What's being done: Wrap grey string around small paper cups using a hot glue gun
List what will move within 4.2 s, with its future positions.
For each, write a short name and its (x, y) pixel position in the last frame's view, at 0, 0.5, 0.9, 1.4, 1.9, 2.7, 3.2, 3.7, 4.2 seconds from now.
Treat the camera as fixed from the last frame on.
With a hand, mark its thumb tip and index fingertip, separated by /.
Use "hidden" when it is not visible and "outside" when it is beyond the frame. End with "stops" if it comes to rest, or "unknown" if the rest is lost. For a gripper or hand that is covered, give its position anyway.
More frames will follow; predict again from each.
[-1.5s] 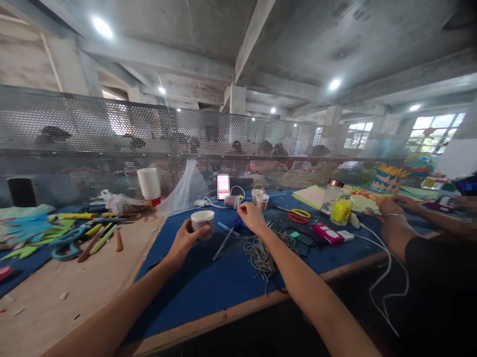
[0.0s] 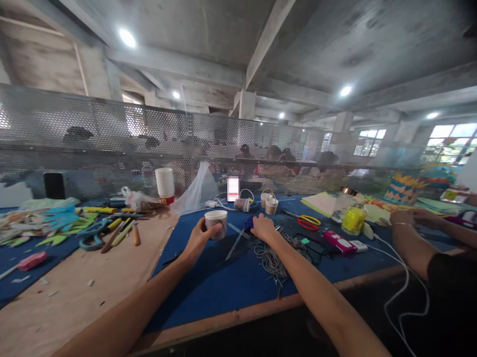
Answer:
small white paper cup partly wrapped in grey string: (216, 223) (213, 221) (206, 217) stops
blue hot glue gun: (250, 225) (253, 221) (258, 204) (260, 200) (281, 192) (259, 206) (259, 208) (264, 208) (265, 208)
left hand: (221, 223)/(218, 219) (219, 220)/(215, 216) (212, 216)/(207, 214) (214, 218)/(207, 214) unknown
right hand: (252, 229)/(255, 221) (254, 224)/(257, 218) (262, 211)/(262, 205) (257, 204)/(258, 199) (269, 196)/(271, 197) (233, 226)/(238, 231) (233, 227)/(235, 229) (233, 228)/(241, 232) (232, 227)/(241, 230)

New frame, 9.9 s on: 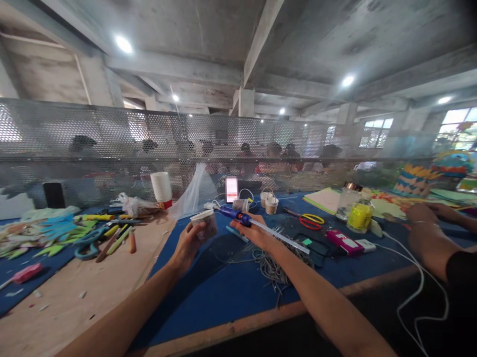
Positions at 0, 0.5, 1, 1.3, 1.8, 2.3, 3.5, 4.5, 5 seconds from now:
blue hot glue gun: (238, 215) (254, 207) (251, 218) (253, 218) (253, 223) (253, 225) (259, 227) stops
strand of grey string: (233, 262) (233, 262) (233, 262) (233, 262) (233, 262) (233, 262) (213, 246) (220, 242) (220, 242)
right hand: (234, 223)/(235, 224) (254, 215)/(258, 209) (252, 228)/(257, 221) (255, 228)/(260, 221) (257, 228)/(262, 221) (257, 228)/(261, 222) (214, 229)/(215, 228) (222, 216)/(224, 220) (222, 217)/(224, 221)

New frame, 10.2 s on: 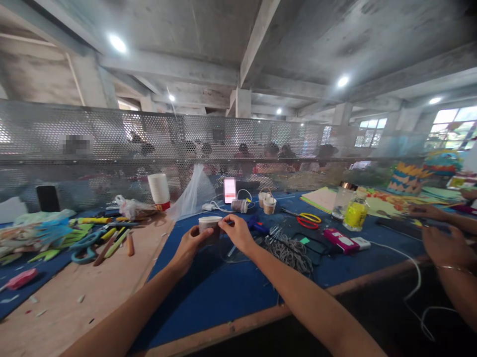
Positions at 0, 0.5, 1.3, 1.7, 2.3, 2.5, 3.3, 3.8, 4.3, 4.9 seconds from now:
blue hot glue gun: (259, 228) (259, 228) (259, 228) (256, 226) (252, 223) (252, 223) (234, 215) (227, 165) (248, 187) (244, 204)
strand of grey string: (221, 247) (220, 247) (215, 249) (221, 213) (225, 261) stops
left hand: (213, 229)/(212, 225) (212, 228)/(213, 224) (210, 226)/(210, 224) (209, 226)/(211, 223) (211, 228)/(214, 223) (211, 228)/(214, 223) (205, 223)/(210, 222) stops
right hand: (219, 223)/(221, 226) (218, 222)/(220, 225) (213, 226)/(215, 232) (233, 215)/(233, 214) (255, 228)/(259, 222) (256, 227)/(259, 222) (229, 224)/(230, 225) (220, 170)/(212, 179) (241, 193)/(235, 199) (237, 207)/(233, 215)

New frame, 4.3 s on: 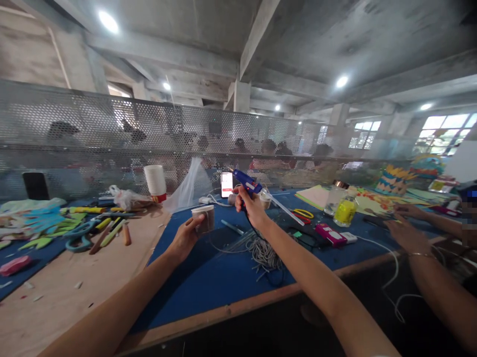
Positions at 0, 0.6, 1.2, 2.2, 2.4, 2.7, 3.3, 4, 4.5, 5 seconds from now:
blue hot glue gun: (247, 181) (243, 198) (231, 213) (226, 223) stops
right hand: (240, 187)/(234, 193) (235, 200)/(231, 208) (222, 219)/(223, 224) (220, 230)/(225, 233) (220, 230)/(228, 234) (219, 231)/(231, 235) stops

